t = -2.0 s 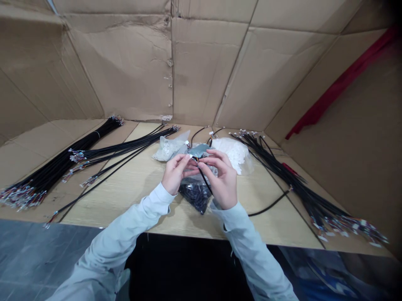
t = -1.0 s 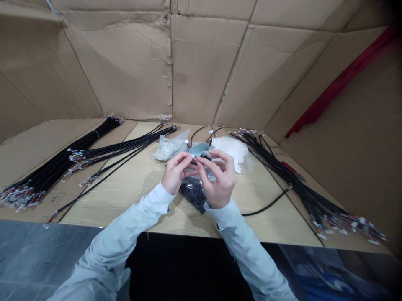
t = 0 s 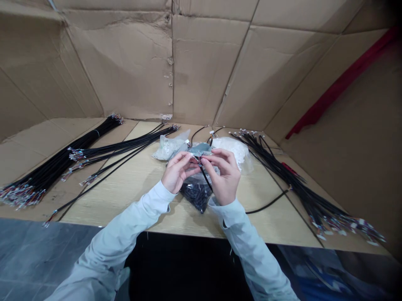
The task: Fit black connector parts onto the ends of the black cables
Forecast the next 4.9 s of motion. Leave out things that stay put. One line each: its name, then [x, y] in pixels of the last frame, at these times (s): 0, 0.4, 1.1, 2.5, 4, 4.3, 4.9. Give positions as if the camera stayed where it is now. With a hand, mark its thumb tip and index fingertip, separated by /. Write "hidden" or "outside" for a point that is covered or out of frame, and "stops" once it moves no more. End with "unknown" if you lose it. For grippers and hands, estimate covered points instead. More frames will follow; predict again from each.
black cable with white connector: [248, 212] [250, 212] [228, 210] [233, 213] [261, 218] stops
right hand: [204, 161]/[203, 157] [198, 164]/[197, 163] [198, 163]/[198, 166] [197, 164]/[199, 166] [202, 166]/[201, 167] stops

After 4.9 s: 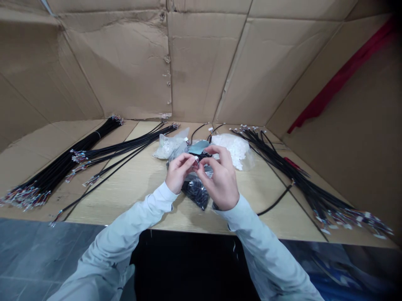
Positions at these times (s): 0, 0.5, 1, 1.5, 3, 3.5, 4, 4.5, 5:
black cable with white connector: [259, 214] [260, 220] [260, 216] [258, 216] [262, 211] [226, 207] stops

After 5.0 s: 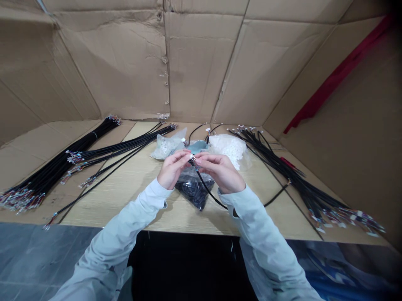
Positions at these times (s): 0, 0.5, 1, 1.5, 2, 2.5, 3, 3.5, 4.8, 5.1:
black cable with white connector: [226, 207] [215, 198] [237, 201] [283, 195] [239, 194] [237, 191] [242, 193] stops
left hand: [191, 156]/[192, 157] [191, 155]/[192, 156] [207, 139]/[206, 139] [219, 123]/[213, 126] [209, 126]/[203, 129] [202, 125]/[200, 127] [200, 127]/[199, 128] [211, 127]/[206, 128] [211, 128]/[205, 130] [208, 126]/[203, 130]
right hand: [196, 161]/[196, 164] [199, 161]/[194, 160] [212, 149]/[209, 140] [223, 137]/[225, 131] [216, 135]/[215, 135] [209, 129]/[207, 130] [215, 130]/[215, 134] [213, 131]/[208, 130] [214, 130]/[209, 130] [215, 131]/[213, 134]

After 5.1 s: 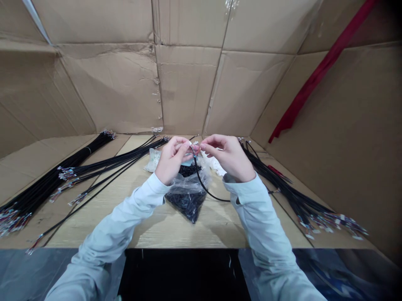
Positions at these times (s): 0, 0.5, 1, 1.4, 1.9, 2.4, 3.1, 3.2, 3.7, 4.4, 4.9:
black cable with white connector: [227, 201] [226, 200] [227, 202] [227, 202] [228, 201] [229, 201] [224, 201] [223, 200] [222, 197] [247, 197] [242, 197]
left hand: [193, 141]/[189, 144] [192, 142]/[189, 144] [195, 143]/[191, 145] [193, 143]/[190, 144] [192, 142]/[189, 143] [188, 140]/[188, 141] [188, 140]/[187, 143] [188, 140]/[187, 142] [189, 139]/[187, 141] [188, 137]/[184, 139] [185, 138]/[183, 138]
right hand: [200, 145]/[199, 148] [197, 148]/[199, 151] [202, 137]/[194, 142] [199, 145]/[199, 145] [201, 143]/[200, 144] [203, 144]/[201, 147] [202, 142]/[202, 139] [200, 143]/[198, 143] [195, 143]/[194, 144] [194, 143]/[192, 142] [194, 145]/[193, 145]

